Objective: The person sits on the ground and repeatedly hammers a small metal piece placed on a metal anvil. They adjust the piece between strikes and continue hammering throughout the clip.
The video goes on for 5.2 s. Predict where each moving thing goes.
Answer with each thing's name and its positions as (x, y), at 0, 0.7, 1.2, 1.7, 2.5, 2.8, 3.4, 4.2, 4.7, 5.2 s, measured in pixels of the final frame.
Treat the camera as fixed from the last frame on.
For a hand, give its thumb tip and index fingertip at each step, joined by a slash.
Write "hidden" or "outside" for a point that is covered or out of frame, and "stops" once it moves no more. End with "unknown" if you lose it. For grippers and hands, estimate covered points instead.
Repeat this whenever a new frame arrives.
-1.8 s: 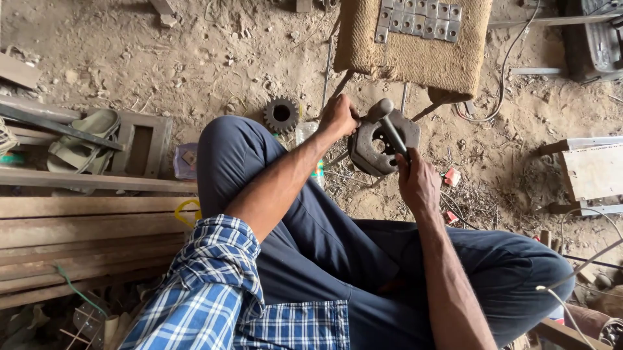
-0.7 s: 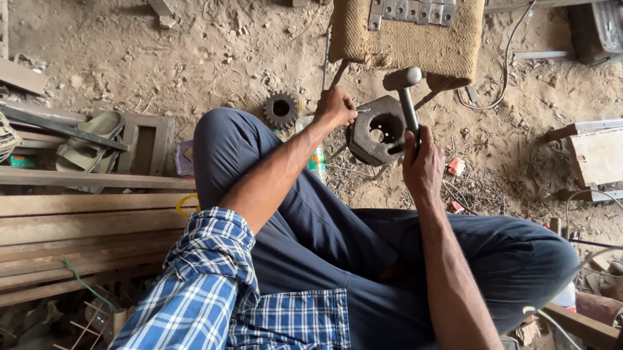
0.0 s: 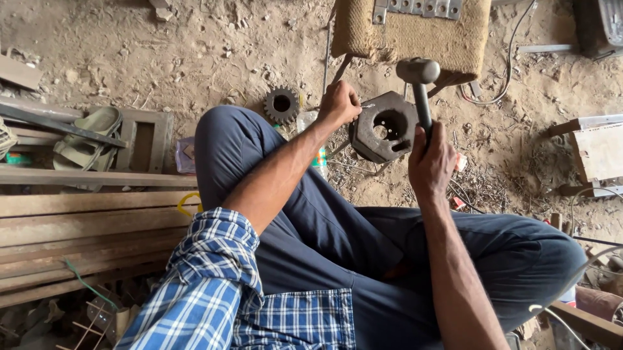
hammer with dark handle: (424, 115) (415, 116) (397, 131) (399, 130) (400, 131) (414, 127) (415, 131) (414, 130) (410, 126) (416, 122)
left hand: (358, 104)/(356, 100) (359, 105)/(359, 101) (363, 106)/(356, 91) (364, 105)/(356, 88) (359, 102)/(359, 85) (359, 96)/(361, 85) (368, 114)/(362, 99) (363, 113)/(361, 95) (359, 108)/(354, 92) (356, 110)/(353, 90)
right hand: (420, 128)/(424, 137) (414, 132)/(417, 139) (397, 143)/(407, 148) (399, 144)/(410, 148) (403, 143)/(408, 145) (411, 137)/(418, 142) (412, 139)/(418, 145) (412, 140)/(417, 145) (409, 135)/(413, 138) (415, 133)/(418, 136)

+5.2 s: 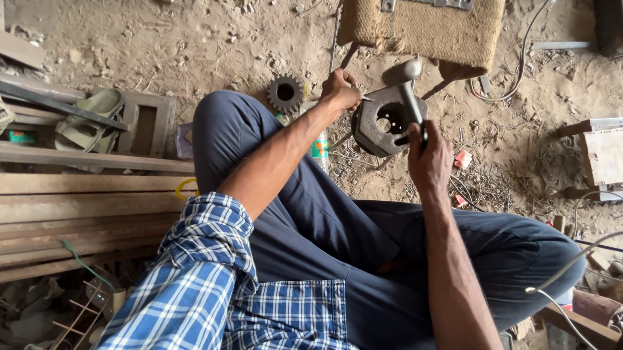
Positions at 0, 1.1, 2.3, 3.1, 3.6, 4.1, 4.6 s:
hammer with dark handle: (416, 114) (404, 122) (408, 130) (403, 124) (422, 112) (404, 122) (395, 126)
small thin metal piece: (365, 98) (360, 94) (351, 95) (360, 96) (366, 97) (360, 95) hidden
left hand: (356, 100)/(353, 80) (357, 100)/(354, 80) (355, 98)/(353, 86) (357, 97)/(362, 84) (351, 67)/(359, 70) (342, 74)/(354, 71) (351, 77)/(357, 69)
right hand: (414, 125)/(417, 129) (403, 132)/(409, 136) (401, 134)/(410, 141) (399, 136)/(404, 136) (420, 125)/(423, 125) (403, 131)/(410, 128) (393, 133)/(399, 126)

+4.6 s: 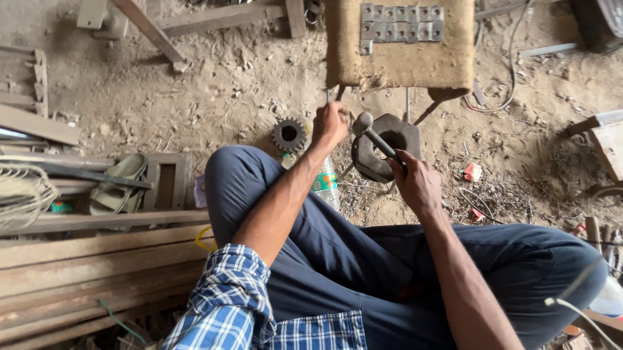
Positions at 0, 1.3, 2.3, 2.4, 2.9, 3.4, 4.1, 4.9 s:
hammer with dark handle: (391, 154) (433, 161) stops
left hand: (343, 115)/(347, 107) (398, 134)/(404, 125) (402, 136)/(405, 130) (401, 135)/(404, 129) (386, 107)/(388, 100) (398, 139)/(399, 130) stops
right hand: (390, 161)/(395, 153) (408, 140)/(412, 131) (409, 138)/(412, 131) (409, 138)/(413, 130) (410, 137)/(415, 130) (406, 139)/(410, 131) stops

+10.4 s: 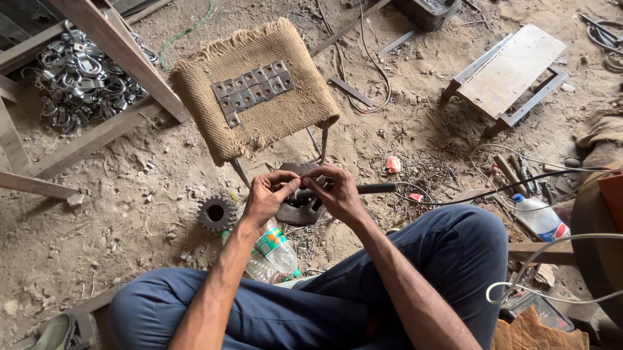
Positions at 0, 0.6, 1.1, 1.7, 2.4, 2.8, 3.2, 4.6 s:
left hand: (298, 186)/(298, 182) (297, 182)/(298, 179) (289, 176)/(288, 170) (301, 182)/(300, 176) (302, 181)/(303, 177) (302, 182)/(302, 179) (300, 180)/(302, 175) (298, 178)/(300, 173)

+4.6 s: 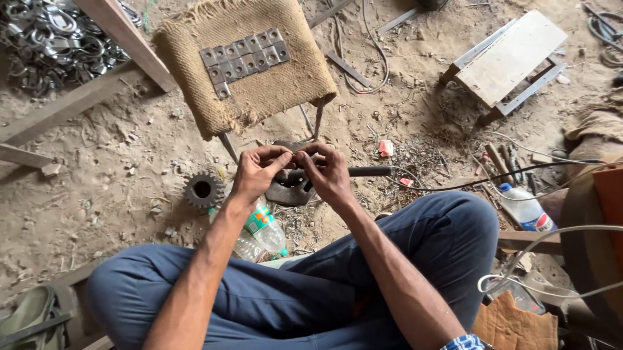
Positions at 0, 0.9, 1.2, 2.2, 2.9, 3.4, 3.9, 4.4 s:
left hand: (289, 158)/(291, 153) (256, 142)/(257, 133) (297, 160)/(295, 155) (263, 138)/(262, 136) (296, 158)/(294, 156) stops

